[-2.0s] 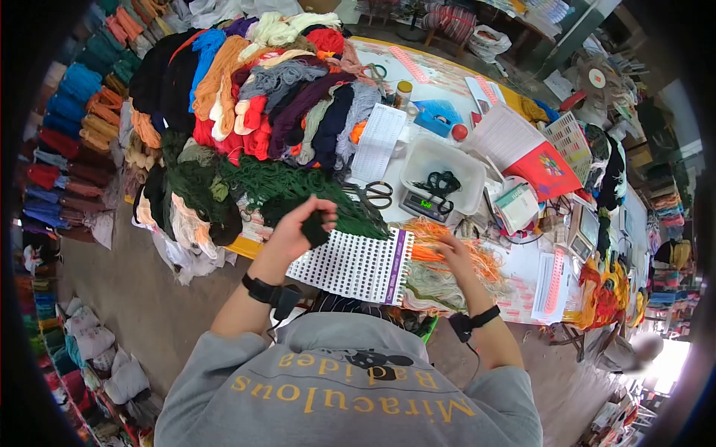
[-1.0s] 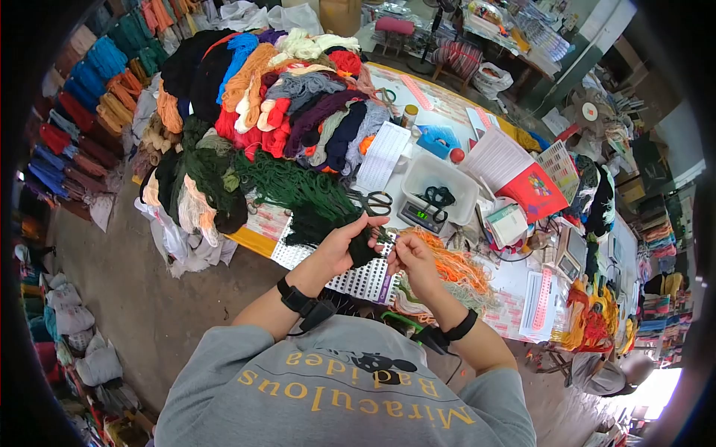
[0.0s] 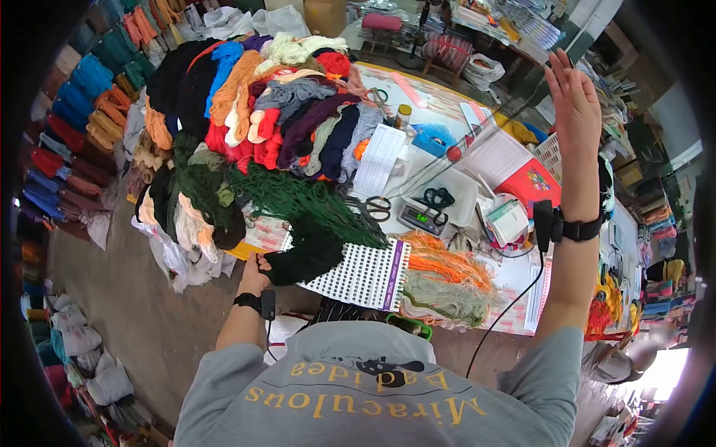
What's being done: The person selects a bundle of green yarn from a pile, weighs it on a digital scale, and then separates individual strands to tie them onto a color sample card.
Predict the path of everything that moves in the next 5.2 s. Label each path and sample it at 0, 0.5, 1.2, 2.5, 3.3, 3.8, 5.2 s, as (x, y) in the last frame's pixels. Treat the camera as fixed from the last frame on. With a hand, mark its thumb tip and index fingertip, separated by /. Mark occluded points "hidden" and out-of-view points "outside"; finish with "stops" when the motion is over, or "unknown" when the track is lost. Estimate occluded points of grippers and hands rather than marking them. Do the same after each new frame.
dark green yarn skein: (300, 261) (299, 234) (340, 241) (341, 221) (348, 284) (368, 297) (223, 193)
small bunch of dark green yarn strands: (436, 199) (436, 199) (436, 199) (443, 196) (377, 275) hidden hidden
left hand: (251, 250)/(259, 255) (261, 205)/(284, 197) (317, 200)/(329, 212) (332, 181)/(361, 186) (337, 242)/(375, 241) (381, 261)/(410, 260) (182, 161)/(188, 161)
right hand: (578, 74)/(566, 70) (447, 209)/(451, 210) (442, 270)/(442, 266) (457, 211)/(453, 215) (395, 287)/(392, 274) (382, 285)/(384, 280) (542, 283)/(542, 282)

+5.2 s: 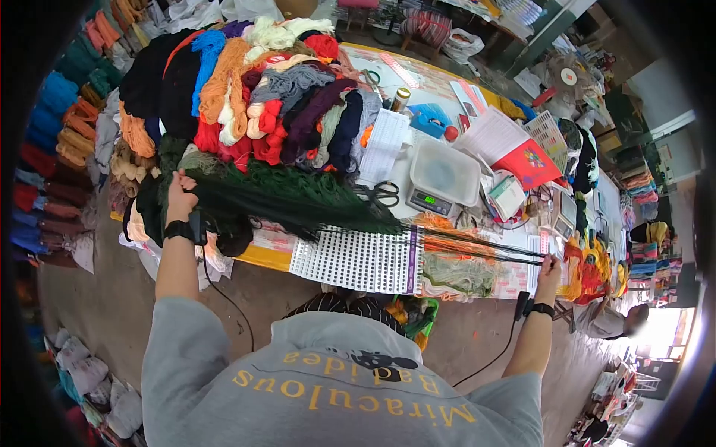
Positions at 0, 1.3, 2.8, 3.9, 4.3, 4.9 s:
dark green yarn skein: (229, 199) (302, 223) hidden (330, 216) (345, 220) (334, 225)
small bunch of dark green yarn strands: (481, 245) (444, 176) stops
left hand: (178, 170)/(185, 169) (242, 194)/(256, 196) unknown
right hand: (550, 256)/(549, 255) (454, 204)/(457, 204) (442, 258)/(441, 253) (438, 215)/(438, 218) (457, 211)/(453, 213) (469, 250)/(468, 254)

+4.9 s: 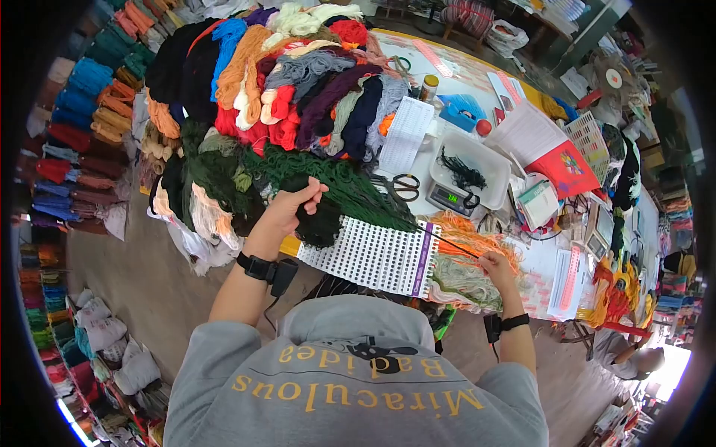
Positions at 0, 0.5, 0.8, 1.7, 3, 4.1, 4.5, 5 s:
dark green yarn skein: (315, 218) (311, 213) (331, 215) (330, 199) (349, 191) (343, 193) stops
left hand: (317, 182)/(324, 190) (308, 172)/(323, 175) (332, 169)/(363, 170) (354, 180)/(358, 180) (386, 197)/(384, 197) (382, 198)/(380, 198) stops
right hand: (480, 259)/(480, 263) (492, 257)/(494, 257) (451, 220)/(448, 213) (403, 205)/(393, 214) (403, 206)/(403, 204) (404, 205)/(403, 200) (400, 208)/(399, 201) (400, 208)/(397, 203)

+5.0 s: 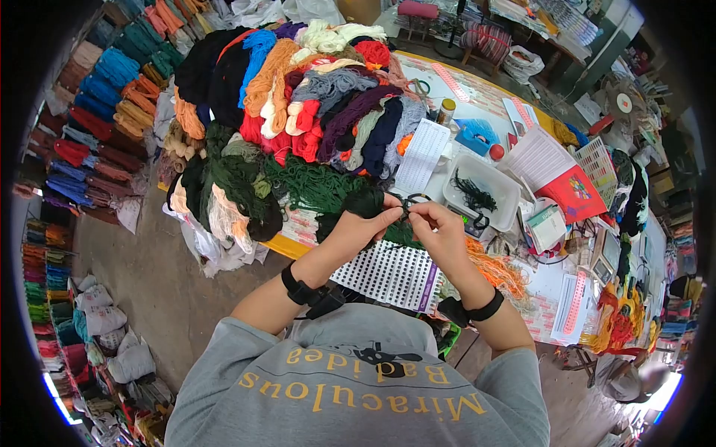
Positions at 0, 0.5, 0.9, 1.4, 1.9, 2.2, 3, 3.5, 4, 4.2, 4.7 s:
dark green yarn skein: (364, 203) (364, 202) (365, 201) (373, 199) (377, 198) (376, 199) (382, 201) (379, 205) (377, 207) (372, 209) (363, 206)
left hand: (397, 210)/(398, 210) (397, 210)/(397, 209) (395, 206)/(395, 208) (406, 205)/(406, 207) (410, 205)/(409, 209) (408, 209)/(403, 211) (413, 214)/(411, 218) (412, 218)/(409, 218) (412, 220)/(410, 217) (403, 219)/(406, 219) (394, 218)/(399, 220)
right hand: (413, 218)/(411, 213) (408, 220)/(410, 214) (419, 217)/(420, 218) (422, 215)/(419, 214) (424, 218)/(420, 218) (434, 217)/(431, 222) (441, 214)/(436, 214) (425, 225)/(425, 222) stops

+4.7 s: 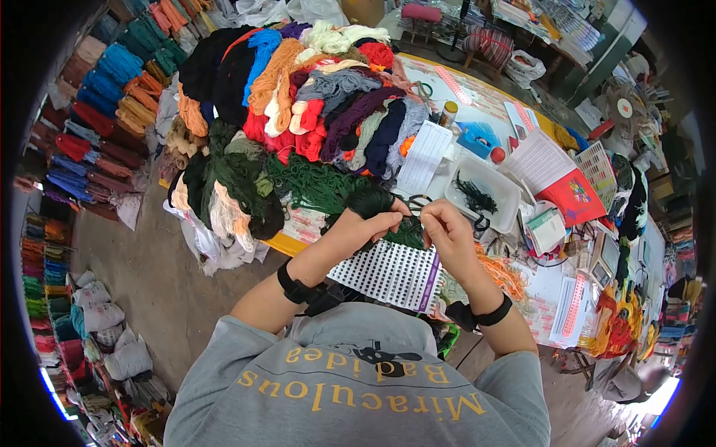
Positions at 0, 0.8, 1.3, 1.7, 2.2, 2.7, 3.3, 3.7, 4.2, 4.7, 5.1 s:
dark green yarn skein: (369, 202) (358, 195) (366, 201) (368, 197) (370, 197) (373, 193) (389, 199) (369, 197) (363, 197) (380, 190) (357, 202)
left hand: (400, 215)/(404, 217) (396, 200)/(396, 202) (400, 208)/(399, 212) (403, 206)/(400, 212) (406, 205)/(404, 211) (407, 198)/(403, 210) (420, 205)/(413, 216) (394, 178)/(392, 196) (385, 173)/(388, 193) (412, 195)/(409, 211) (365, 159)/(368, 176)
right hand: (426, 218)/(425, 222) (420, 233)/(421, 231) (421, 217)/(426, 217) (443, 204)/(444, 208) (415, 220)/(423, 211) (423, 219)/(427, 212) (422, 217)/(425, 210) (443, 222)/(445, 219) (453, 224)/(457, 219) (417, 213)/(422, 207) (441, 226)/(445, 225)

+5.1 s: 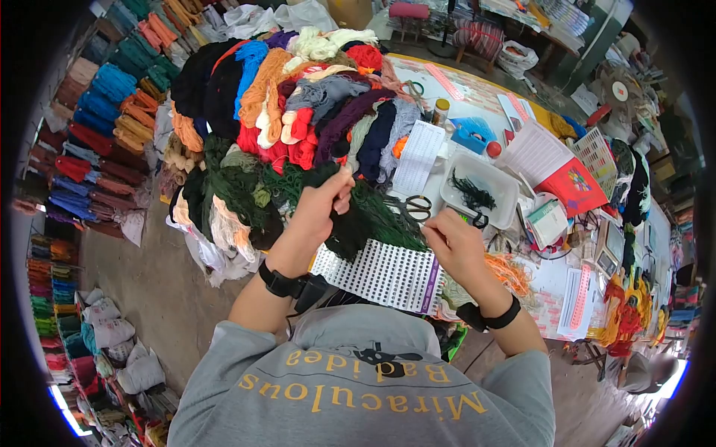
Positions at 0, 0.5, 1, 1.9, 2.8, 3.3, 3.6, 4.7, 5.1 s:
dark green yarn skein: (341, 212) (356, 211) (312, 221) (387, 254) (382, 235) (357, 225) (359, 232) (382, 237) (388, 234)
left hand: (346, 169)/(350, 186) (373, 198)/(389, 213) (237, 159)/(242, 156) (383, 217)/(416, 218) (394, 221)/(394, 235) (320, 200)/(357, 194) (343, 198)/(376, 198) (409, 226)/(441, 228) (374, 203)/(416, 208)
right hand: (428, 231)/(432, 229) (402, 220)/(398, 206) (470, 227)/(470, 225) (410, 232)/(406, 224) (428, 258)/(426, 255) (472, 232)/(477, 223) (471, 232)/(475, 232) (411, 250)/(413, 243) (422, 239)/(424, 238)

